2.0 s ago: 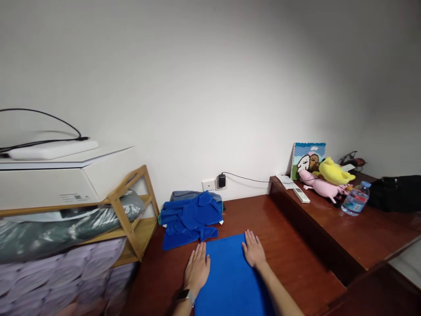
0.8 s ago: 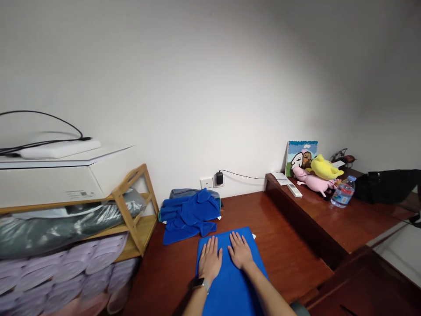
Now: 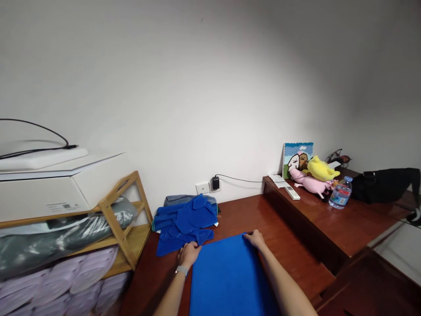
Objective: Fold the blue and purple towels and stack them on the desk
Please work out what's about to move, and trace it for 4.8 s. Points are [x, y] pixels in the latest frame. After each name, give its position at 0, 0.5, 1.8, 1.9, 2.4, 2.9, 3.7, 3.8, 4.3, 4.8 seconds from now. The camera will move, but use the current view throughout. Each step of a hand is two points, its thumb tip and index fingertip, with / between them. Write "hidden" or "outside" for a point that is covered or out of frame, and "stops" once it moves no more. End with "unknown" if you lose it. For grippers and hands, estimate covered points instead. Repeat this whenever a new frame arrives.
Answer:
blue towel: [228, 276] [227, 275] [334, 229] [334, 229] [338, 231] stops
blue towel: [187, 225] [187, 225] [187, 225] [187, 225] [187, 225] [189, 237] [193, 288] outside outside outside
right hand: [246, 234]/[246, 236] [244, 230]/[250, 241] [330, 223]/[333, 221] [331, 222]/[333, 220] [236, 240]/[232, 241] unknown

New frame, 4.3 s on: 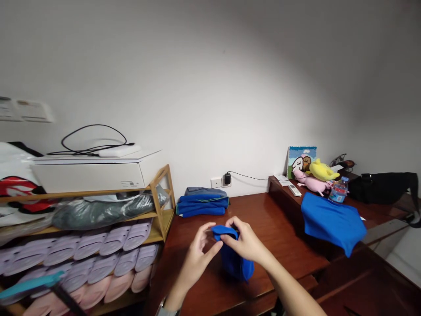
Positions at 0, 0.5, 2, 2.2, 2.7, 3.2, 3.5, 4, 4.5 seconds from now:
blue towel: [235, 255] [240, 241] [228, 238] [232, 249] stops
left hand: [221, 242]/[218, 228] [225, 271]/[228, 263] [181, 258]/[180, 253] [177, 260]/[179, 251] [185, 258]/[183, 248] [190, 256]/[188, 244] [190, 256]/[188, 243] [190, 248]/[188, 238] [190, 250]/[190, 240]
right hand: [222, 235]/[225, 232] [245, 190]/[241, 189] [269, 239]/[269, 233] [276, 249]/[276, 241] [276, 251]/[277, 243] [206, 245]/[205, 236] [257, 230]/[259, 223] [263, 227]/[264, 220] [209, 243]/[210, 233]

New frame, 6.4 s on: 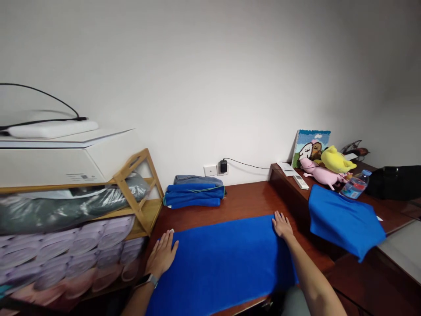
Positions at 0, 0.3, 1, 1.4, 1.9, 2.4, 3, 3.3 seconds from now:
left hand: [176, 243]/[172, 231] [188, 263]/[190, 245] [190, 274]/[193, 255] [159, 313]/[166, 286] [175, 288]/[177, 267] [174, 272]/[174, 257] [173, 249]/[172, 236] [173, 249]/[172, 236]
right hand: [273, 219]/[274, 212] [226, 245]/[224, 232] [293, 246]/[294, 236] [249, 259]/[248, 244] [186, 277]/[189, 257] [268, 243]/[272, 234] [260, 226]/[264, 218] [277, 224]/[282, 218]

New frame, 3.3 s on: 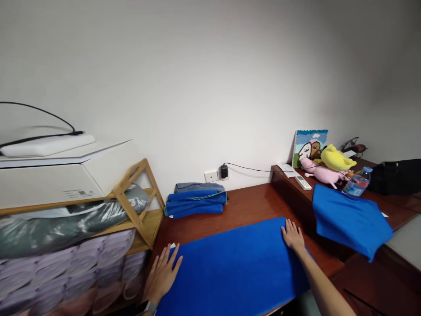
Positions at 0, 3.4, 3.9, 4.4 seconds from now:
blue towel: [234, 267] hidden [183, 309] [177, 313]

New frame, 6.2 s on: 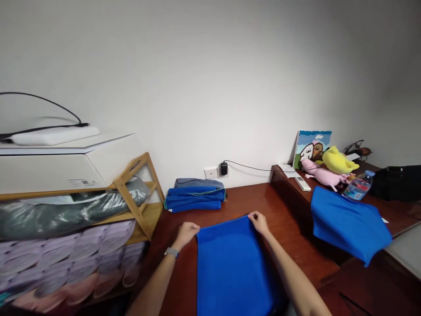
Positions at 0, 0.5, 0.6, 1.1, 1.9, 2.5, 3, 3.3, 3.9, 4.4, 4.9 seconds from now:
blue towel: [232, 266] [231, 256] stops
left hand: [201, 229]/[200, 231] [203, 222]/[207, 221] [203, 222]/[207, 219] [215, 231]/[215, 221] [220, 230]/[220, 220] [214, 248]/[211, 236] [225, 264]/[227, 248] [216, 270]/[216, 253] [222, 283]/[224, 262] [216, 298]/[215, 274] [218, 292]/[218, 271]
right hand: [247, 213]/[248, 218] [247, 214]/[248, 215] [247, 214]/[248, 212] [225, 225]/[226, 215] [233, 224]/[235, 215] [229, 240]/[230, 228] [230, 257]/[230, 242] [254, 252]/[257, 238] [249, 268]/[250, 250] [260, 267]/[262, 251] [251, 274]/[252, 256]

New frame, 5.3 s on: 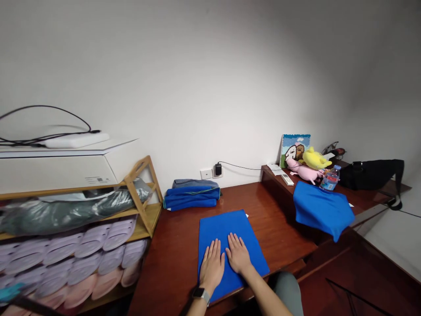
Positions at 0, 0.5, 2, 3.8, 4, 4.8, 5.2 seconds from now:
left hand: [222, 253]/[221, 240] [220, 242]/[218, 231] [207, 225]/[204, 217] unknown
right hand: [227, 247]/[227, 234] [227, 237]/[228, 227] [239, 215]/[240, 208] [270, 243]/[265, 242] [277, 256]/[272, 257] [240, 211]/[240, 212] [240, 213]/[240, 210]

